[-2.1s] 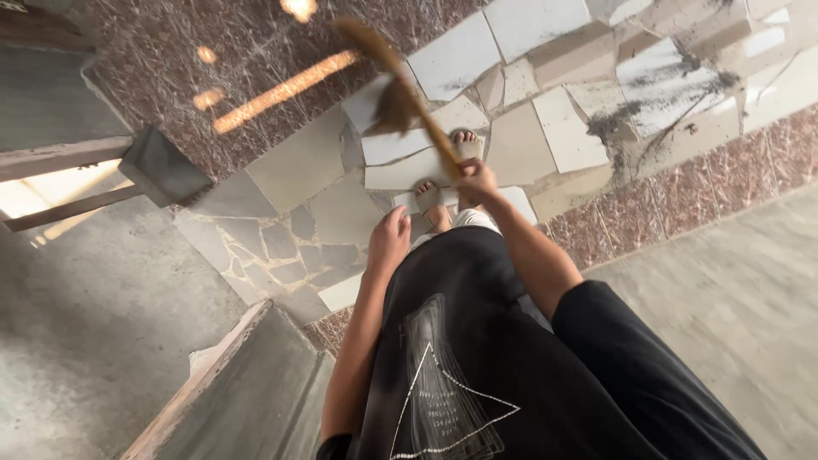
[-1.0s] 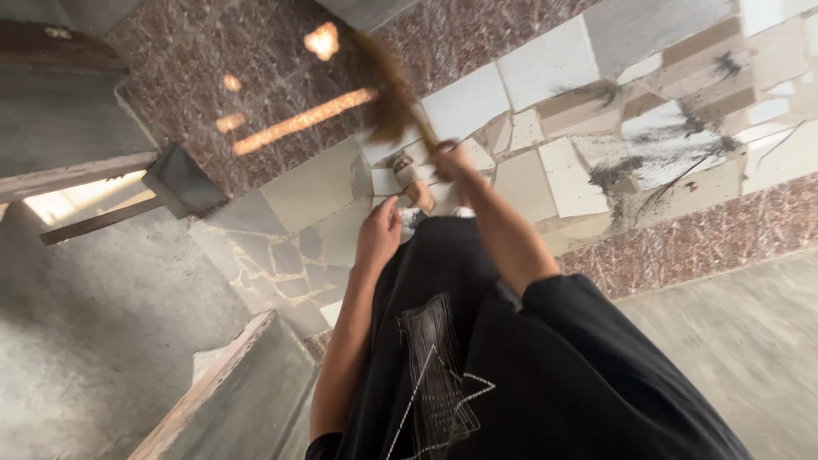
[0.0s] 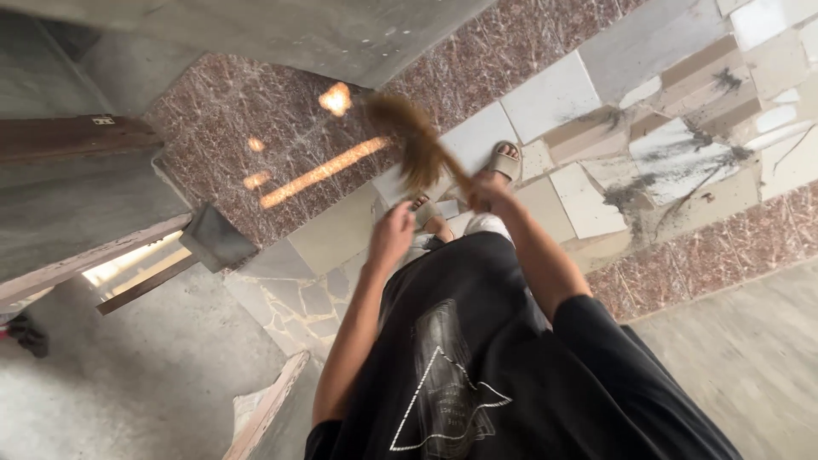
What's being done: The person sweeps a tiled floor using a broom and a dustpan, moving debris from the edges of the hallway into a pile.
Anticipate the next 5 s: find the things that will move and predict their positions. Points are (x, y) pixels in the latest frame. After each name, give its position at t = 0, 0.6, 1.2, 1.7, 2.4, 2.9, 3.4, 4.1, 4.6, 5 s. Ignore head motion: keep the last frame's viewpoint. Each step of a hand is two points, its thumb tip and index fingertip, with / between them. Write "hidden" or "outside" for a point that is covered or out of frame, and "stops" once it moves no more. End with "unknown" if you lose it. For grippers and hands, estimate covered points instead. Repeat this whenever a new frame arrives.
straw hand broom: (424, 141) (468, 97) (621, 16) (563, 56) (616, 89) (735, 107) (614, 234) (718, 197) (585, 327) (693, 251)
left hand: (411, 216)/(408, 203) (482, 162)/(479, 150) (478, 158)/(472, 148) (547, 132)/(543, 121) (624, 93)/(623, 83) (683, 85)/(682, 81) (695, 75)/(695, 78) (722, 135)/(720, 137) (700, 166)/(702, 165) (719, 197)/(718, 192)
right hand: (461, 184)/(462, 176) (521, 189)/(517, 168) (589, 127)/(603, 107) (570, 137)/(574, 122) (624, 166)/(622, 155) (633, 212)/(654, 215) (533, 216)/(527, 224) (617, 213)/(611, 215) (563, 293)/(561, 298) (629, 238)/(626, 245)

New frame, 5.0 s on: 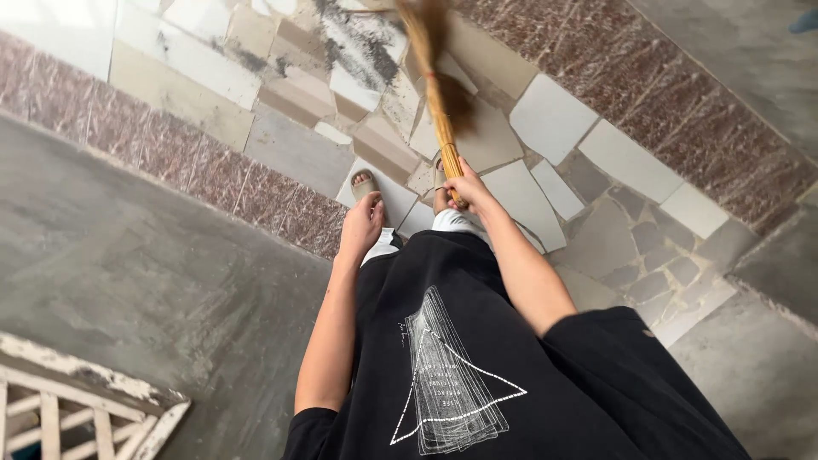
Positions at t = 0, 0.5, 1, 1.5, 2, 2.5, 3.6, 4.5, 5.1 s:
straw hand broom: (435, 92) (496, 181) (346, 125) (537, 184) (506, 97) (510, 110) (456, 151) (508, 99) (494, 55)
left hand: (381, 203)/(377, 192) (346, 190)/(348, 181) (311, 193)/(313, 184) (358, 163)/(359, 152) (400, 192)/(398, 183) (411, 181)/(409, 170) (327, 198)/(329, 189) (381, 168)/(381, 155) (452, 155)/(450, 145)
right hand: (451, 186)/(459, 158) (469, 276)/(489, 251) (372, 213)/(385, 191) (502, 300)/(532, 279) (481, 190)/(494, 168) (527, 248)/(536, 207) (432, 242)/(449, 221) (472, 201)/(485, 180) (550, 200)/(545, 174)

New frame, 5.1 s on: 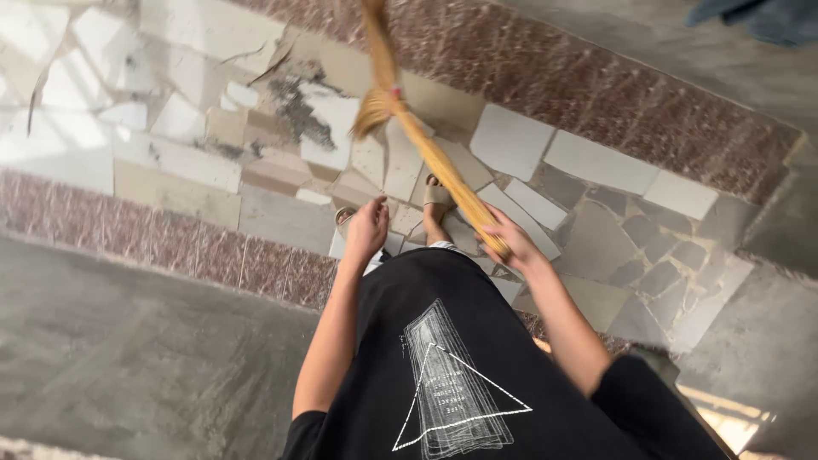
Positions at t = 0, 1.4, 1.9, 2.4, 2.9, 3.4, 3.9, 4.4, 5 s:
straw hand broom: (405, 115) (549, 103) outside (442, 30) outside (384, 29) outside (242, 95) (224, 53)
left hand: (386, 208)/(384, 199) (406, 119)/(407, 111) (354, 104)/(353, 97) (341, 97)/(342, 88) (324, 93)/(325, 87) (316, 96)/(317, 89) (250, 56)/(247, 49) (269, 61)/(262, 61) (386, 144)/(383, 150)
right hand: (487, 228)/(482, 203) (516, 153)/(524, 148) (387, 102)/(399, 78) (441, 108)/(445, 96) (355, 65)/(358, 44) (377, 76)/(381, 78) (304, 34)/(305, 14) (356, 30)/(340, 35) outside

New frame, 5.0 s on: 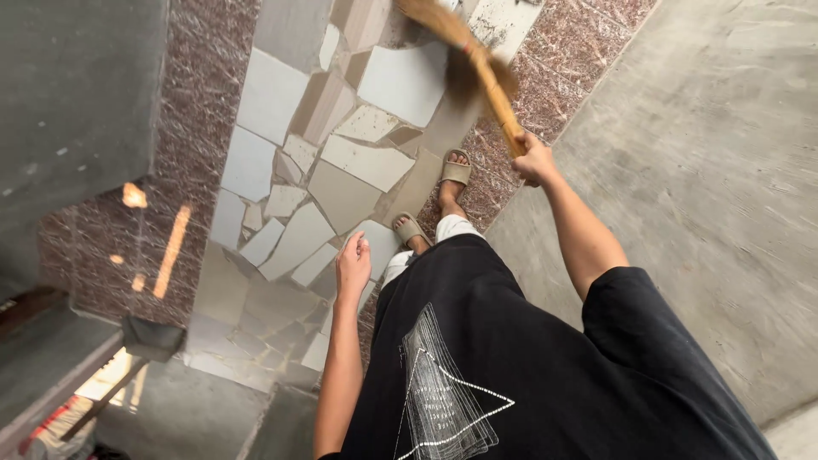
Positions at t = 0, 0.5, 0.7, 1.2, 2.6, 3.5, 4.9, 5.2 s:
straw hand broom: (479, 61) (371, 97) (342, 117) (331, 66) outside outside outside outside
left hand: (365, 241)/(361, 230) (352, 202)/(351, 192) (333, 183)/(333, 171) (262, 213)/(263, 205) (101, 148)/(102, 138) (107, 28)/(112, 20) outside outside
right hand: (515, 167)/(517, 137) (453, 232)/(455, 194) (417, 203)/(417, 178) (405, 202)/(410, 166) (214, 60)/(215, 31) outside outside outside

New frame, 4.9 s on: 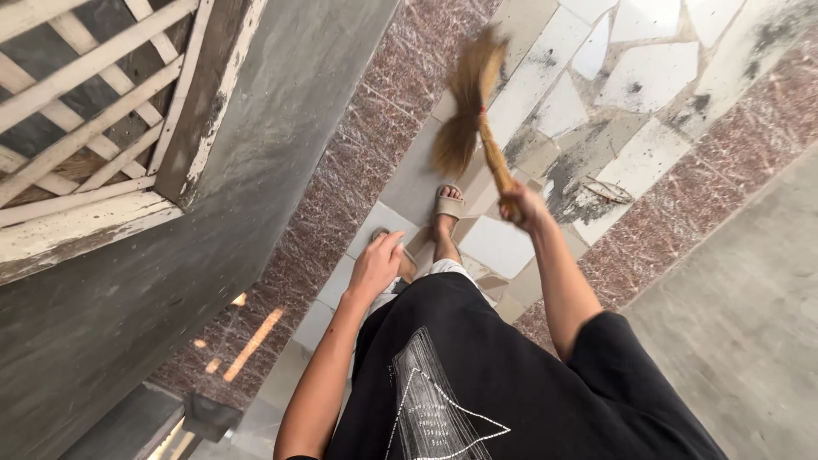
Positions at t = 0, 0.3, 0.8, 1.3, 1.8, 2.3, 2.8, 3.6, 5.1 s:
straw hand broom: (482, 124) (386, 158) (495, 91) (453, 156) (570, 97) (580, 200) (549, 182) (594, 295) (662, 190)
left hand: (399, 246)/(401, 233) (397, 237)/(398, 224) (392, 218)/(393, 205) (417, 190)/(419, 177) (465, 160)/(470, 150) (506, 110)/(509, 107) (478, 92)/(477, 93) (554, 117)/(557, 114) (635, 148)/(635, 147)
right hand: (503, 193)/(502, 178) (448, 231)/(438, 217) (507, 176)/(509, 157) (486, 213)/(485, 202) (541, 205)/(558, 190) (481, 325)/(484, 317) (498, 177)/(496, 180) (496, 302)/(499, 307) (552, 217)/(557, 218)

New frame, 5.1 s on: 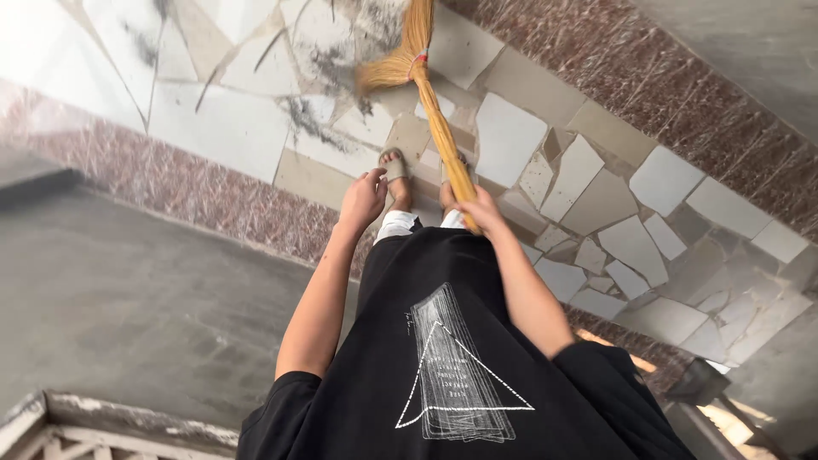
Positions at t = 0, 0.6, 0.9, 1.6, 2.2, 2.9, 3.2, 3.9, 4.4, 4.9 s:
straw hand broom: (424, 83) (577, 75) (480, 7) (625, 79) outside outside outside outside outside outside
left hand: (384, 181)/(384, 171) (435, 176)/(434, 167) (465, 152)/(461, 143) (527, 130)/(524, 120) (467, 84)/(465, 74) (414, 93)/(413, 85) (408, 80)/(409, 71) (393, 83)/(392, 76) (402, 12)/(399, 2) (448, 7)/(440, 0)
right hand: (459, 205)/(461, 186) (548, 165)/(556, 152) (506, 132)/(507, 109) (607, 151)/(611, 150) (561, 119)/(554, 88) (450, 75)/(447, 62) (515, 125)/(510, 78) (464, 80)/(453, 53) (478, 27)/(475, 16) outside

